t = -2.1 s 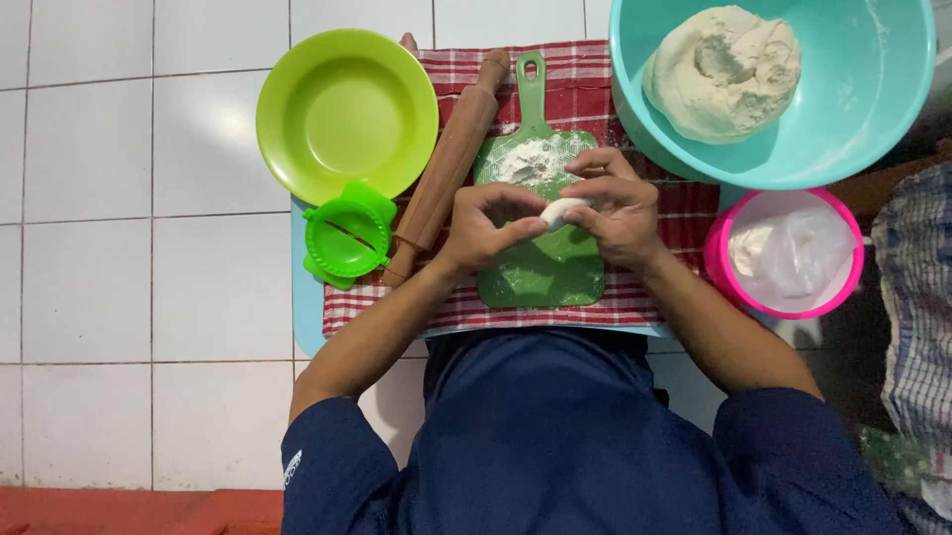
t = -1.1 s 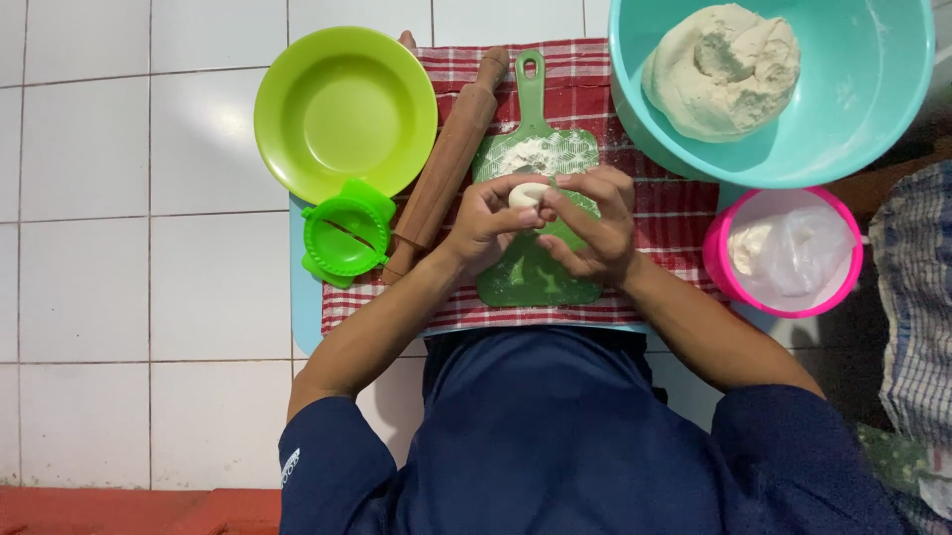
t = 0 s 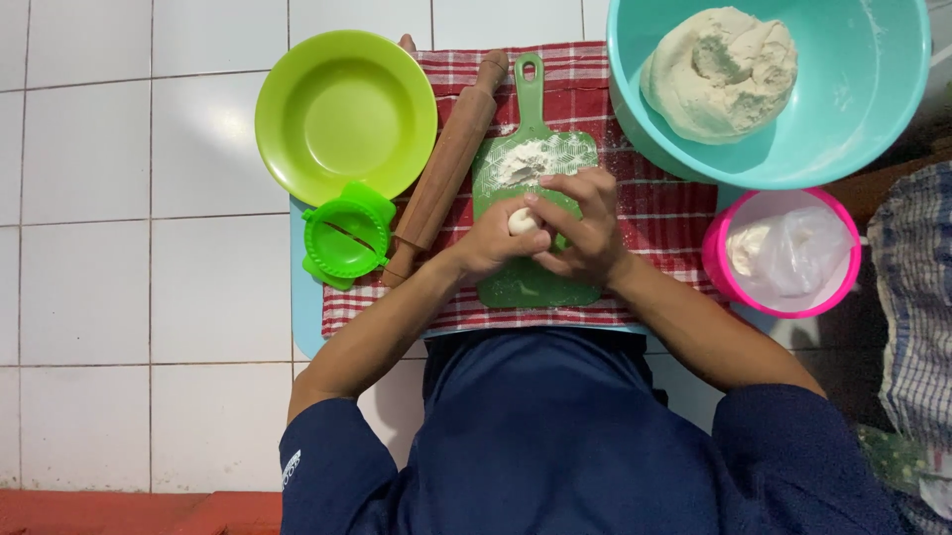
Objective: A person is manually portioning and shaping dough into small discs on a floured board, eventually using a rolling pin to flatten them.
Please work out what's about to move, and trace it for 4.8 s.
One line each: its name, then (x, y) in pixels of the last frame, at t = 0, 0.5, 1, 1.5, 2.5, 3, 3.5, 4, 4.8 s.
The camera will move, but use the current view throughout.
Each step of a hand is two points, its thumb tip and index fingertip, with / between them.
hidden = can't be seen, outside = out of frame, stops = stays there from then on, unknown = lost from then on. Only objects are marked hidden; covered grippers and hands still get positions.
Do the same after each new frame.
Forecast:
small piece of white dough: (522, 221) (528, 238) (543, 222) (543, 228) (543, 226) (547, 234) stops
left hand: (552, 238)/(548, 224) (556, 256)/(566, 238) (559, 234)/(556, 191) (561, 241)/(564, 192) (554, 219)/(550, 182) (553, 222)/(553, 212) (554, 240)/(550, 228) (557, 246)/(559, 227) (554, 235)/(558, 172)
right hand: (521, 236)/(525, 198) (531, 229)/(516, 225) (533, 231)/(534, 195) (534, 235)/(529, 208) (515, 232)/(531, 193) (522, 227)/(524, 199) (517, 239)/(519, 211) (530, 236)/(528, 223) (524, 233)/(531, 208)

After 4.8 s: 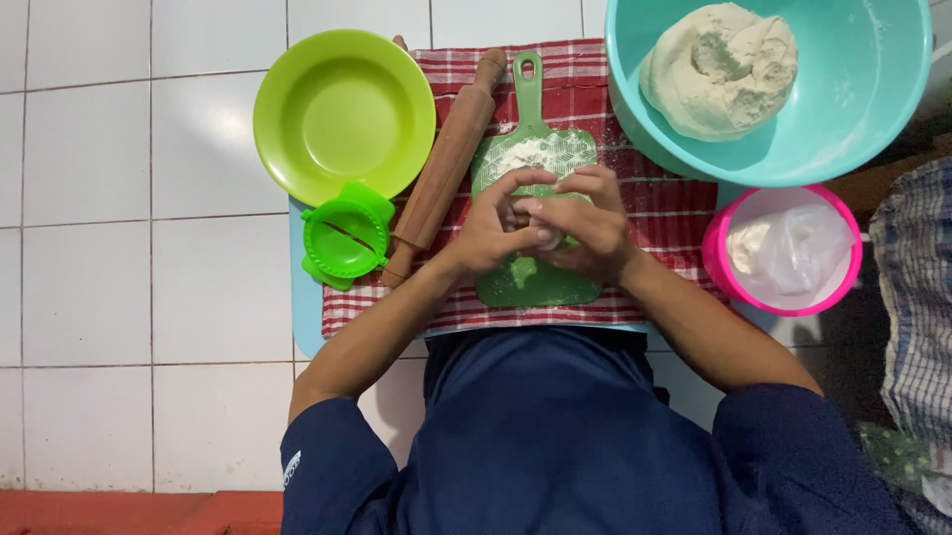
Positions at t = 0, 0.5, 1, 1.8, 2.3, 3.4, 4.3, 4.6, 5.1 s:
small piece of white dough: (546, 233) (549, 239) (552, 234) (558, 227) (549, 209) (547, 210) (550, 210) (547, 208) (545, 199)
left hand: (552, 233)/(556, 170) (553, 245)/(561, 188) (557, 240)/(559, 185) (555, 224)/(556, 191) (545, 205)/(545, 185) (549, 209)/(549, 196) (546, 209)/(553, 205) (543, 202)/(543, 206) (549, 211)/(542, 193)
right hand: (522, 232)/(529, 206) (524, 238)/(530, 208) (541, 233)/(539, 215) (529, 233)/(556, 200) (538, 232)/(546, 184) (540, 219)/(545, 207) (544, 213)/(551, 217) (543, 216)/(553, 216) (554, 204)/(553, 191)

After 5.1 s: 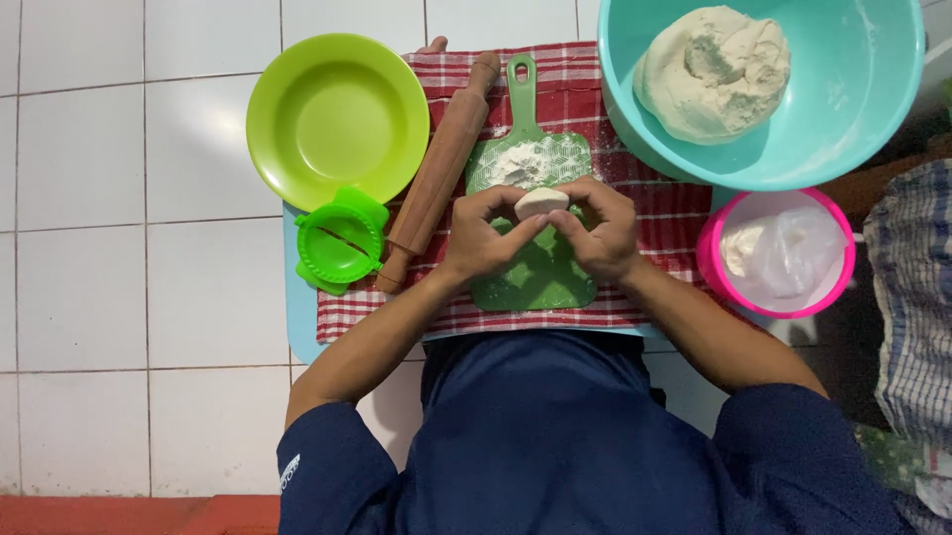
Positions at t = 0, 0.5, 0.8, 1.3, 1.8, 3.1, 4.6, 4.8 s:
small piece of white dough: (541, 204) (552, 217) (559, 219) (560, 211) (562, 215) (553, 221) stops
left hand: (546, 216)/(538, 198) (553, 220)/(554, 206) (555, 219)/(552, 214) (561, 214)/(550, 211) (562, 222)/(561, 207) (561, 234)/(553, 204) (551, 215)/(551, 215) (553, 226)/(551, 181)
right hand: (551, 208)/(550, 196) (553, 223)/(552, 221) (557, 233)/(557, 224) (565, 212)/(563, 208) (557, 218)/(558, 216) (564, 208)/(557, 214) (566, 206)/(563, 205) (560, 212)/(560, 214)

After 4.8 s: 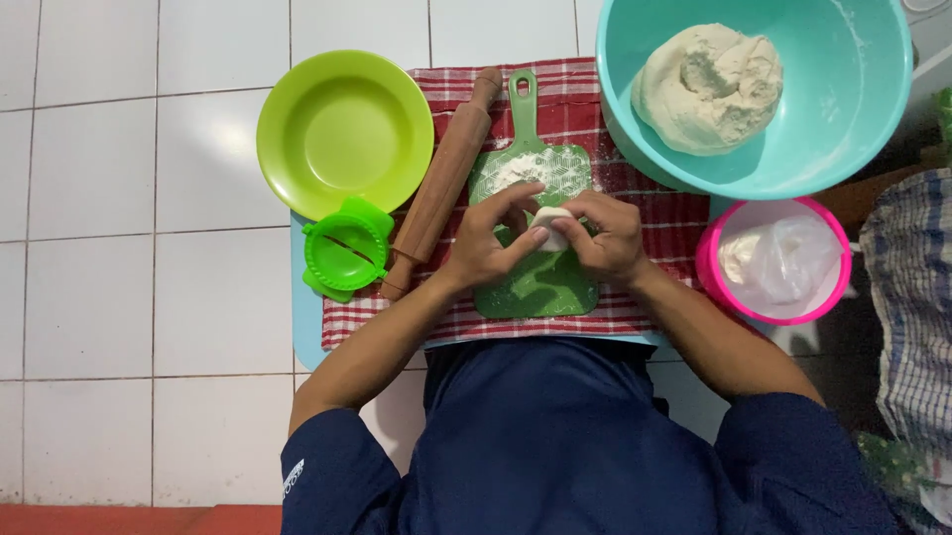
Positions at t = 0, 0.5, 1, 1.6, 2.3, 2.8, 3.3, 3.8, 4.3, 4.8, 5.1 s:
left hand: (545, 230)/(542, 186) (533, 220)/(535, 229) (547, 226)/(546, 206) (555, 237)/(544, 216) (537, 217)/(536, 215) (547, 228)/(535, 234) (549, 226)/(540, 223) (546, 228)/(533, 231) (548, 223)/(549, 215) (550, 223)/(553, 219) (541, 222)/(540, 192)
right hand: (551, 216)/(552, 218) (538, 234)/(539, 230) (540, 224)/(544, 223) (558, 209)/(555, 227) (548, 219)/(550, 208) (556, 218)/(550, 194) (553, 220)/(556, 190) (552, 230)/(549, 217) (555, 224)/(550, 218) (557, 218)/(553, 231) (561, 215)/(566, 199)

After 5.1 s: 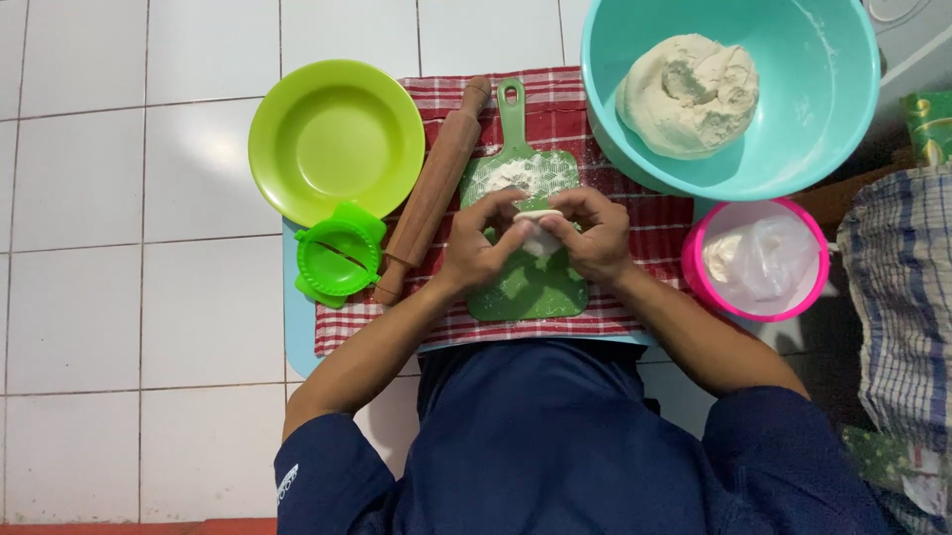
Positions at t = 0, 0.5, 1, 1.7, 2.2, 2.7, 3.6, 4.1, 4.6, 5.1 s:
small piece of white dough: (538, 230) (535, 218) (527, 216) (524, 220) (529, 216) (535, 212) (541, 214) (534, 228) (519, 221) (509, 233)
left hand: (528, 223)/(526, 194) (522, 212)/(521, 208) (530, 222)/(523, 209) (529, 221)/(523, 201) (530, 225)/(524, 199) (528, 224)/(527, 201) (525, 228)/(528, 205) (527, 238)/(534, 198) (518, 227)/(522, 179) (534, 248)/(535, 197)
right hand: (547, 216)/(552, 201) (531, 226)/(533, 217) (542, 217)/(541, 201) (534, 225)/(532, 202) (542, 208)/(533, 192) (549, 206)/(548, 187) (540, 212)/(551, 188) (534, 224)/(541, 207) (520, 242)/(515, 231) (515, 258)/(520, 221)

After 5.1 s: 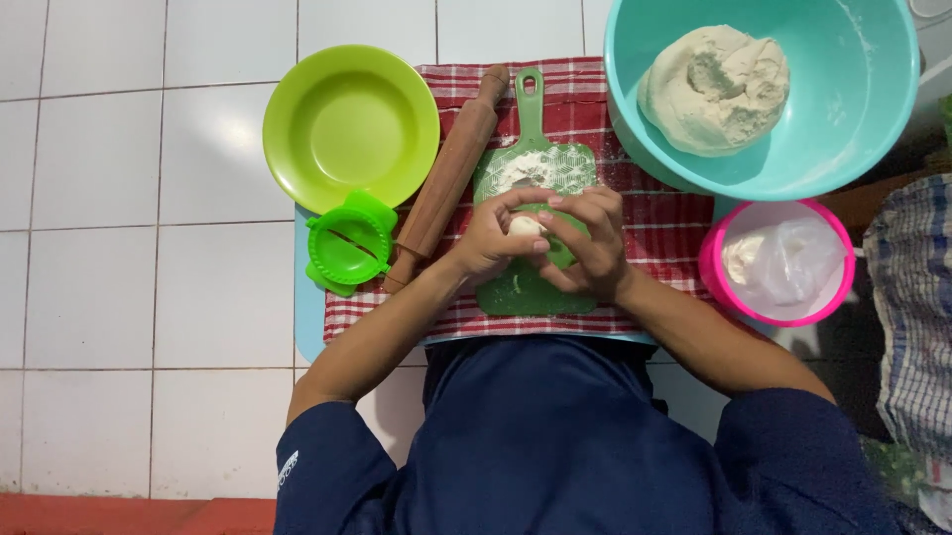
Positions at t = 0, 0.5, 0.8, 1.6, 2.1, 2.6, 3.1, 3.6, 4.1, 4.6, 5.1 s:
small piece of white dough: (524, 227) (527, 229) (523, 230) (533, 249) (545, 242) (544, 245) (542, 241) (547, 248) (547, 257) stops
left hand: (548, 243)/(551, 191) (550, 247)/(559, 205) (548, 239)/(558, 199) (550, 273)/(572, 216) (554, 256)/(561, 200) (559, 260)/(563, 213) (558, 248)/(560, 220) (564, 263)/(559, 234) (559, 269)/(563, 236) (562, 268)/(568, 230) (553, 248)/(553, 237)
right hand: (529, 253)/(536, 215) (526, 248)/(531, 215) (519, 246)/(525, 214) (528, 256)/(525, 242) (528, 247)/(533, 217) (530, 248)/(532, 221) (533, 244)/(533, 214) (535, 247)/(530, 225) (532, 251)/(529, 233) (532, 255)/(530, 239) (526, 263)/(526, 229)

